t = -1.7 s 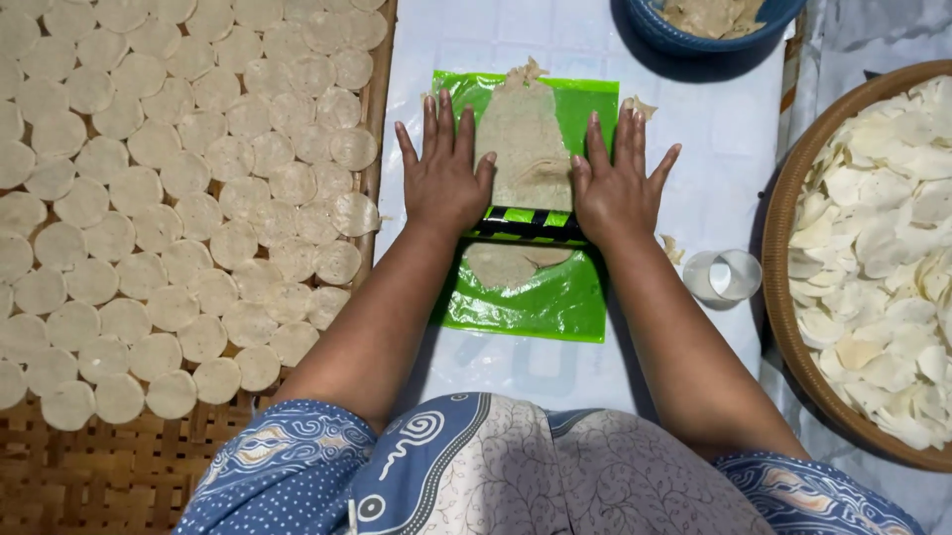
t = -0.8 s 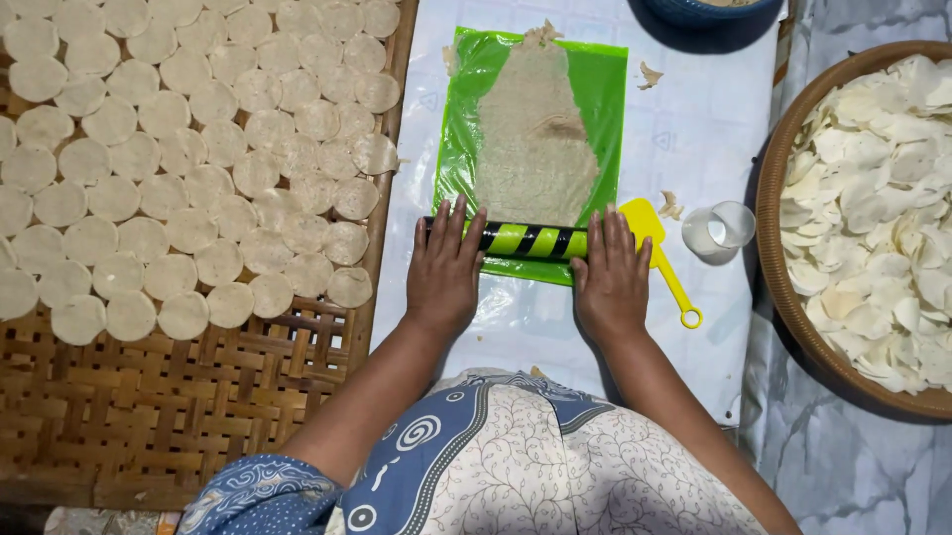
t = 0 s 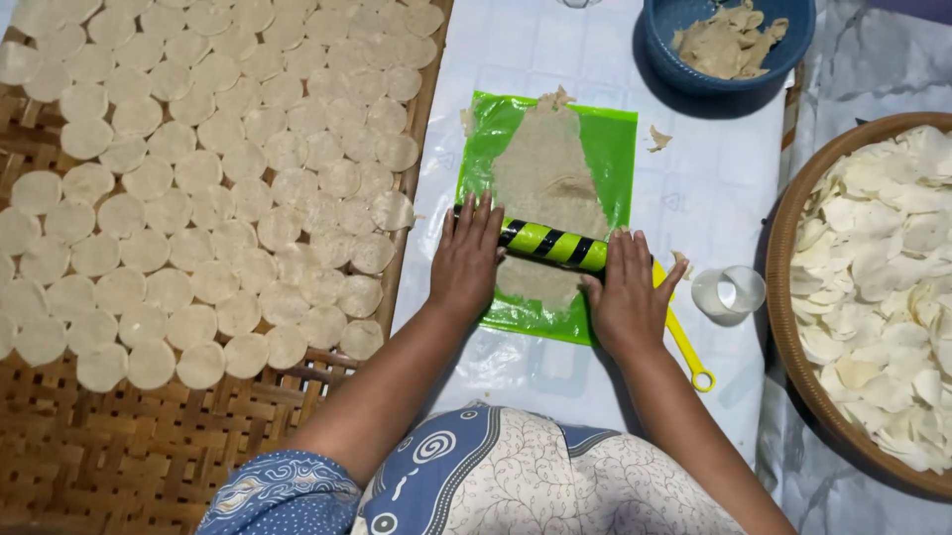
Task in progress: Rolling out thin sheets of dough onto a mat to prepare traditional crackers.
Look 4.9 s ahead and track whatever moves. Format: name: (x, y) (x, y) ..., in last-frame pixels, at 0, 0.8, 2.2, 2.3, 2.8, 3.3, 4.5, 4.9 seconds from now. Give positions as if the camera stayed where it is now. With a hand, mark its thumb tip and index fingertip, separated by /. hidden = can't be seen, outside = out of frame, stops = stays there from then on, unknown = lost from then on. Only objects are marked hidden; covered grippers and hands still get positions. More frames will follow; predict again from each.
green and black striped rolling pin: (547, 244) (560, 193) (561, 187) (564, 179) (564, 150) (566, 130) (559, 81) (560, 127)
left hand: (502, 250)/(498, 206) (531, 146)/(516, 99) (523, 198)/(522, 146) (528, 179)/(524, 129) (537, 110)/(529, 66) (538, 88)/(528, 47) (529, 20)/outside (528, 110)/(516, 57)
right hand: (588, 278)/(612, 235) (604, 167)/(637, 125) (580, 231)/(618, 172) (579, 215)/(625, 165) (601, 125)/(642, 90) (594, 99)/(639, 61) (596, 34)/(627, 11) (579, 139)/(631, 88)

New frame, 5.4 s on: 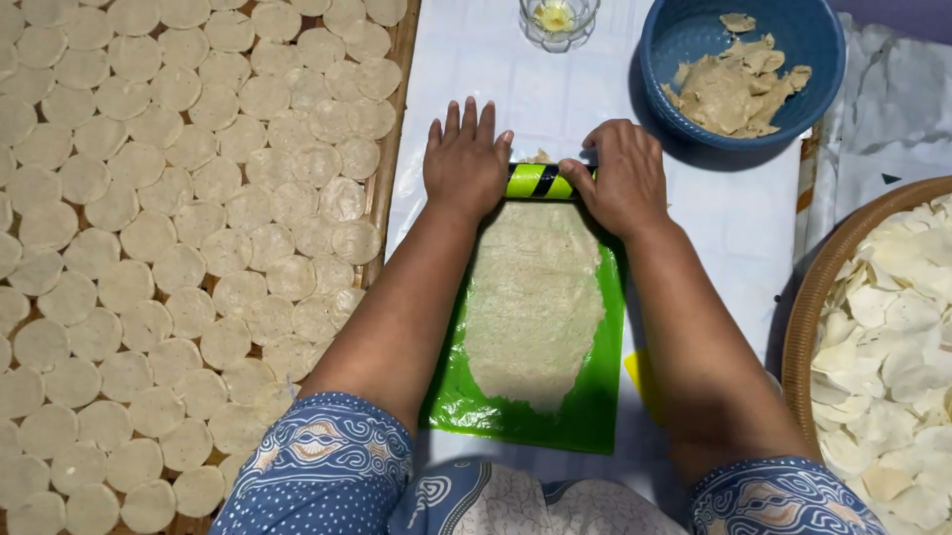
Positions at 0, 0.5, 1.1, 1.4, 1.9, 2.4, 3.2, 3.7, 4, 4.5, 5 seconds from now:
green and black striped rolling pin: (541, 181) (534, 203) (533, 191) (548, 154) (544, 247) (545, 243) (539, 255) (542, 268) (531, 298) (538, 315) (531, 336)
left hand: (508, 136)/(487, 103) (489, 186)/(485, 143) (502, 155)/(490, 127) (504, 93)/(483, 64) (498, 216)/(491, 175) (511, 209)/(497, 167) (502, 256)/(481, 207) (502, 221)/(489, 186) (488, 276)/(486, 247) (489, 271)/(477, 244) (487, 309)/(481, 274)
right hand: (569, 161)/(597, 133) (580, 238)/(584, 193) (561, 172)/(589, 135) (559, 167)/(584, 141) (585, 279)/(590, 234) (580, 221)/(603, 178) (562, 289)/(600, 233) (579, 225)/(604, 190) (571, 279)/(590, 244) (582, 268)/(605, 237) (568, 314)/(580, 276)

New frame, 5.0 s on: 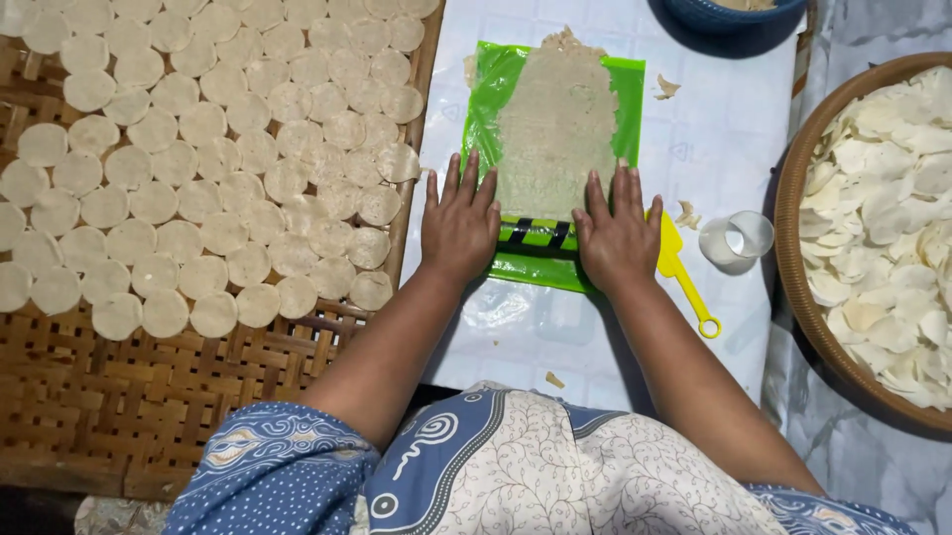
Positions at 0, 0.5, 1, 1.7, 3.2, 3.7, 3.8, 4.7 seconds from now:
green and black striped rolling pin: (538, 235) (537, 291) (544, 185) (541, 75) (546, 30) (538, 90) (536, 96) (535, 159)
yellow plastic spatula: (680, 269) (680, 269) (680, 269) (680, 269) (680, 269) (665, 219) (662, 209) (657, 115)
left hand: (495, 203)/(489, 168) (475, 301)/(488, 259) (481, 198)/(482, 159) (506, 7)/outside outside (499, 110)/(489, 62) (495, 117)/(488, 73) (497, 180)/(494, 138)
right hand: (578, 211)/(594, 173) (585, 321)/(594, 271) (605, 216)/(608, 171) (574, 16)/outside outside (621, 198)/(626, 179) (630, 243)/(635, 224) (657, 154)/(664, 146)

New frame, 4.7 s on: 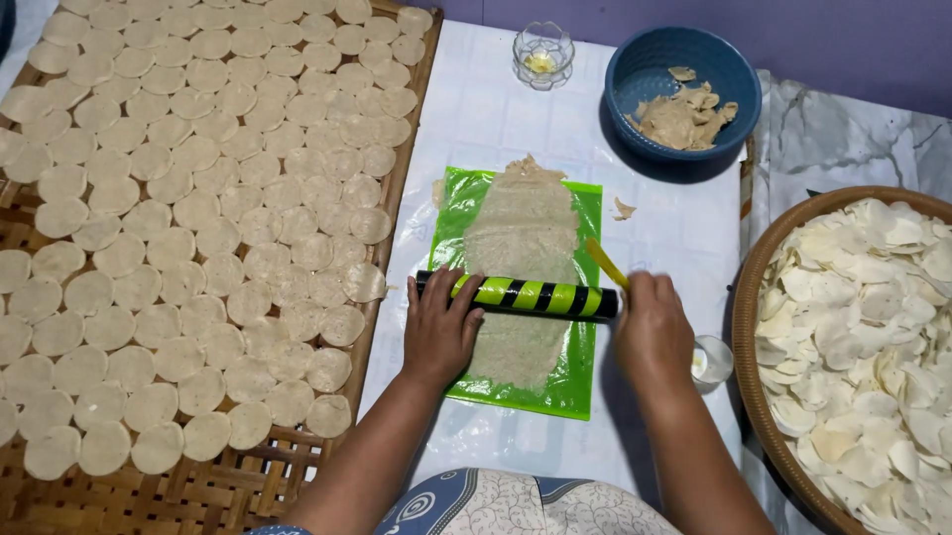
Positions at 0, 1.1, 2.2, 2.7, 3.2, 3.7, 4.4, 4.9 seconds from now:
green and black striped rolling pin: (516, 296) (511, 275) (516, 278) (514, 287) (527, 304) (541, 280) stops
yellow plastic spatula: (620, 278) (573, 172) (556, 161) (604, 212) (708, 232) (741, 145) (725, 128) (699, 174)
blue plastic bowl: (683, 94) (683, 94) (683, 94) (683, 94) (683, 94) (683, 94) (701, 81) (692, 136)
left hand: (481, 312)/(479, 275) (482, 314)/(480, 275) (488, 318)/(486, 279) (487, 318)/(487, 275) (501, 329)/(488, 286) (566, 268)/(550, 216) (649, 130)/(607, 82) (648, 190)/(605, 136)
right hand: (625, 294)/(630, 286) (570, 173)/(569, 168) (542, 154)/(548, 166) (602, 222)/(596, 198) (705, 242)/(719, 230) (739, 144)/(767, 142) (718, 126)/(746, 135) (687, 175)/(704, 174)

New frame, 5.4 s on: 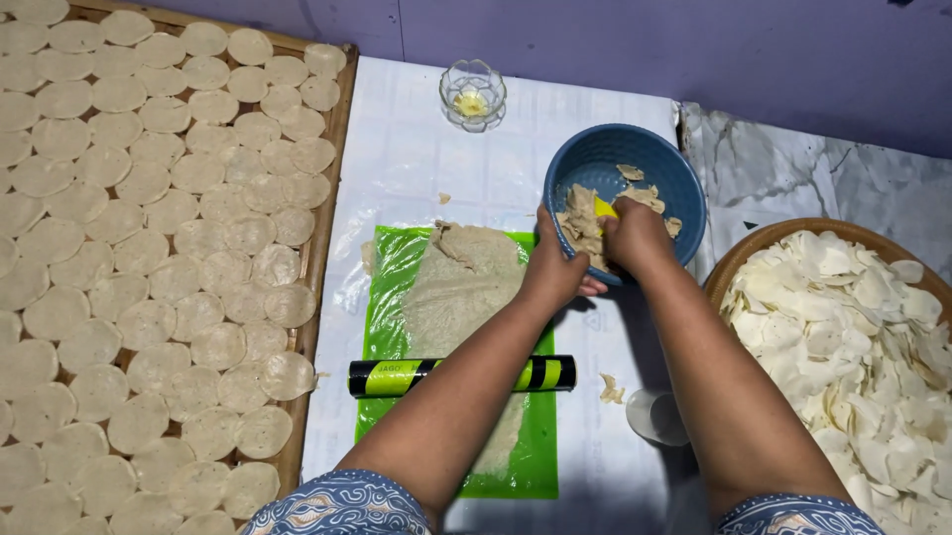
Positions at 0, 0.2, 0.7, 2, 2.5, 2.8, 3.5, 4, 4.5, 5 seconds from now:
green and black striped rolling pin: (463, 376) (463, 376) (463, 376) (476, 432) (451, 421) (480, 425) (527, 429) (515, 424) (546, 433) (532, 393)
yellow plastic spatula: (611, 215) (606, 216) (636, 231) (666, 411) (668, 264) (636, 484) (666, 492) stops
blue plastic bowl: (625, 202) (627, 203) (632, 206) (674, 228) stops
clear plastic round cutter: (654, 416) (654, 416) (654, 416) (654, 416) (654, 416) (654, 416) (654, 416) (687, 366) (667, 343) (667, 343)
lump of beige dough: (582, 217) (580, 212) (613, 185) (579, 403) (579, 403) (579, 403) (582, 405) (567, 424) stops
left hand: (583, 257)/(539, 202) (588, 256)/(541, 201) (589, 251)/(549, 198) (442, 422)/(411, 390) (428, 432)/(396, 398) (447, 428)/(420, 393) (480, 410)/(462, 373) (471, 409)/(452, 370) (504, 411)/(506, 370) (503, 335)/(494, 298)
right hand: (606, 217)/(615, 209) (597, 219)/(600, 227) (629, 216)/(622, 222) (632, 330)/(652, 285) (647, 245)/(660, 231) (618, 422)/(634, 380) (603, 394)/(597, 387) (657, 362)/(672, 327) (583, 376)/(589, 378) (576, 337)/(588, 297)

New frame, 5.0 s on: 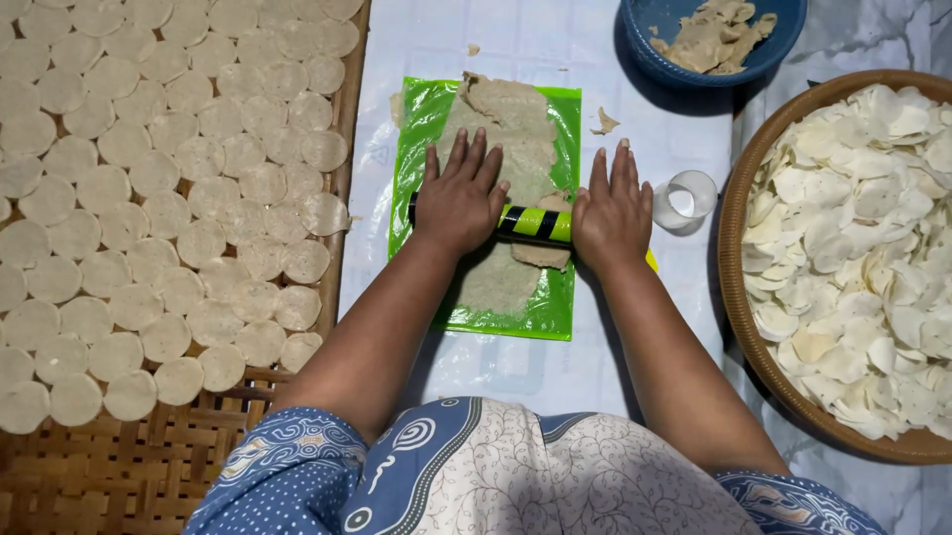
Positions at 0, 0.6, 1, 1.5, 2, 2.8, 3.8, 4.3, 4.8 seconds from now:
green and black striped rolling pin: (521, 221) (515, 221) (515, 250) (515, 279) (517, 261) (511, 268) (522, 305) (522, 349) (505, 282)
left hand: (504, 187)/(497, 148) (497, 181)/(489, 146) (497, 235)/(490, 195) (483, 250)/(474, 210) (483, 222)/(470, 176) (474, 244)/(469, 203) (481, 295)/(470, 252) (473, 356)/(470, 309) (444, 297)/(450, 255)
right hand: (583, 196)/(601, 153) (576, 192)/(598, 155) (568, 243)/(592, 202) (557, 254)/(582, 212) (562, 229)/(586, 183) (550, 253)/(581, 213) (574, 293)/(599, 255) (570, 365)/(594, 317) (568, 314)/(561, 265)

